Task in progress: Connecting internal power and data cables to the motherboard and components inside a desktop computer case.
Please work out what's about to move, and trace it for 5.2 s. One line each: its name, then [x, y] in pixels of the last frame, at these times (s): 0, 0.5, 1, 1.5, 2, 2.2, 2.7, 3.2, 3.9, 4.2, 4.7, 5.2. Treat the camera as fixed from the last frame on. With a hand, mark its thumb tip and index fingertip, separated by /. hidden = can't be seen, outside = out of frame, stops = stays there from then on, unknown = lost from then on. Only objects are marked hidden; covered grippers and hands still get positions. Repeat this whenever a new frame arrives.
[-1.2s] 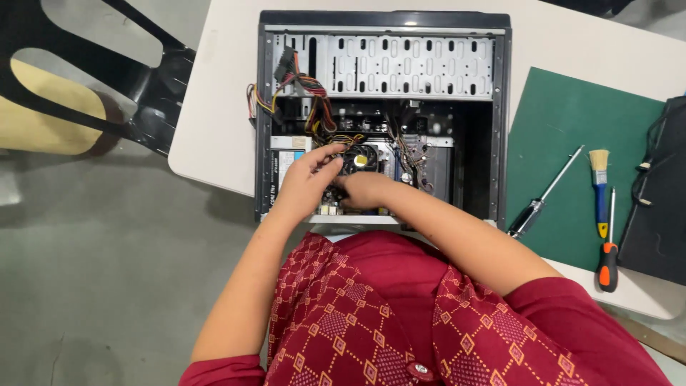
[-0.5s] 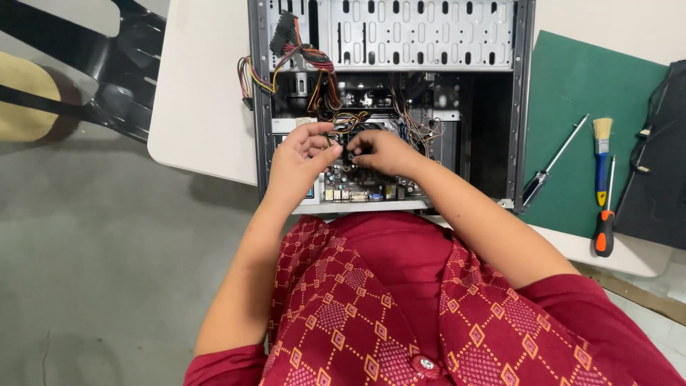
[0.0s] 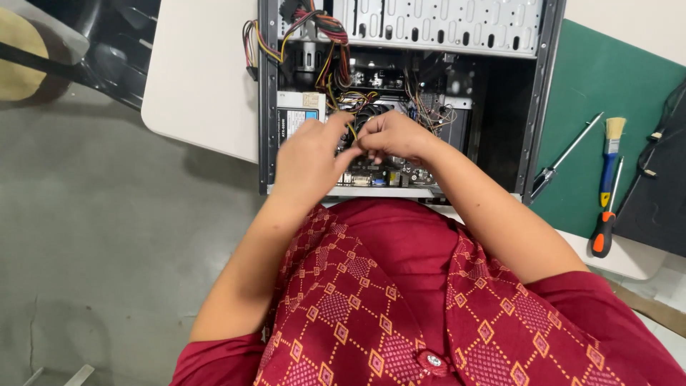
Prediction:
yellow and black CPU power cable: [353, 132] [333, 117] [331, 118] [331, 118] [331, 118] [330, 117] [331, 110] [329, 116] [331, 129] [331, 129] [331, 129] hidden
multicolored 24-pin power cable bundle: [331, 28] [331, 28] [331, 28] [331, 28] [331, 28] [331, 28] [331, 28] [331, 28] [366, 59] [368, 83] [367, 113] [387, 83]
drive power cable with black connectors: [258, 36] [258, 36] [258, 36] [258, 36] [258, 36] [258, 36] [258, 36] [258, 36] [258, 36] [258, 36] [238, 18] [258, 49]
left hand: [354, 152]/[349, 120] [283, 113]/[276, 95] [280, 114]/[275, 95] [279, 114]/[275, 95] [279, 113]/[274, 96] [279, 114]/[276, 96] [279, 113]/[276, 95] [280, 113]/[277, 95] [281, 115]/[278, 98] [323, 104]/[308, 74] [207, 20]/[198, 37] [389, 99]/[381, 55]
right hand: [361, 145]/[358, 146] [333, 157]/[340, 152] [330, 145]/[339, 149] [331, 145]/[342, 148] [332, 151]/[341, 150] [333, 150]/[342, 149] [328, 145]/[334, 143] [328, 145]/[333, 144] [370, 82]/[377, 68] [376, 109]/[384, 98] [366, 143]/[376, 135] [377, 134]/[371, 119]

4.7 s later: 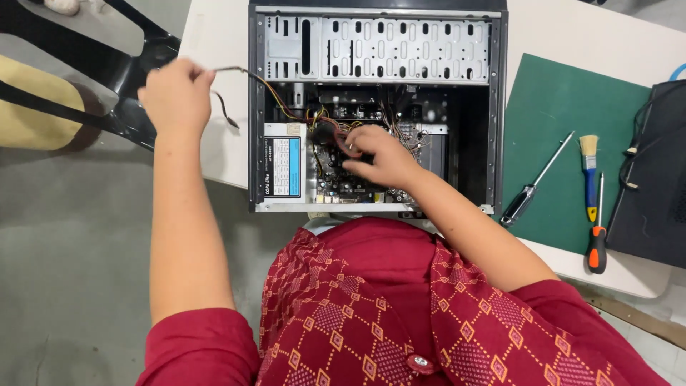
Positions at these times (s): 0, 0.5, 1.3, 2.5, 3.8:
multicolored 24-pin power cable bundle: [340, 137] [353, 110] [394, 111] [387, 100] [386, 104]
drive power cable with black connectors: [236, 70] [253, 93] stops
bundle of thin front-panel wires: [407, 137] [407, 137] hidden [409, 115] [411, 127]
left hand: [210, 72]/[203, 85] [360, 125]/[349, 90] [393, 134]/[379, 99] [366, 94]/[360, 104] [363, 112]/[364, 100]
right hand: [346, 166]/[355, 159] [356, 158]/[350, 145] [400, 142]/[394, 132] [403, 138]/[395, 129] [415, 124]/[415, 124]

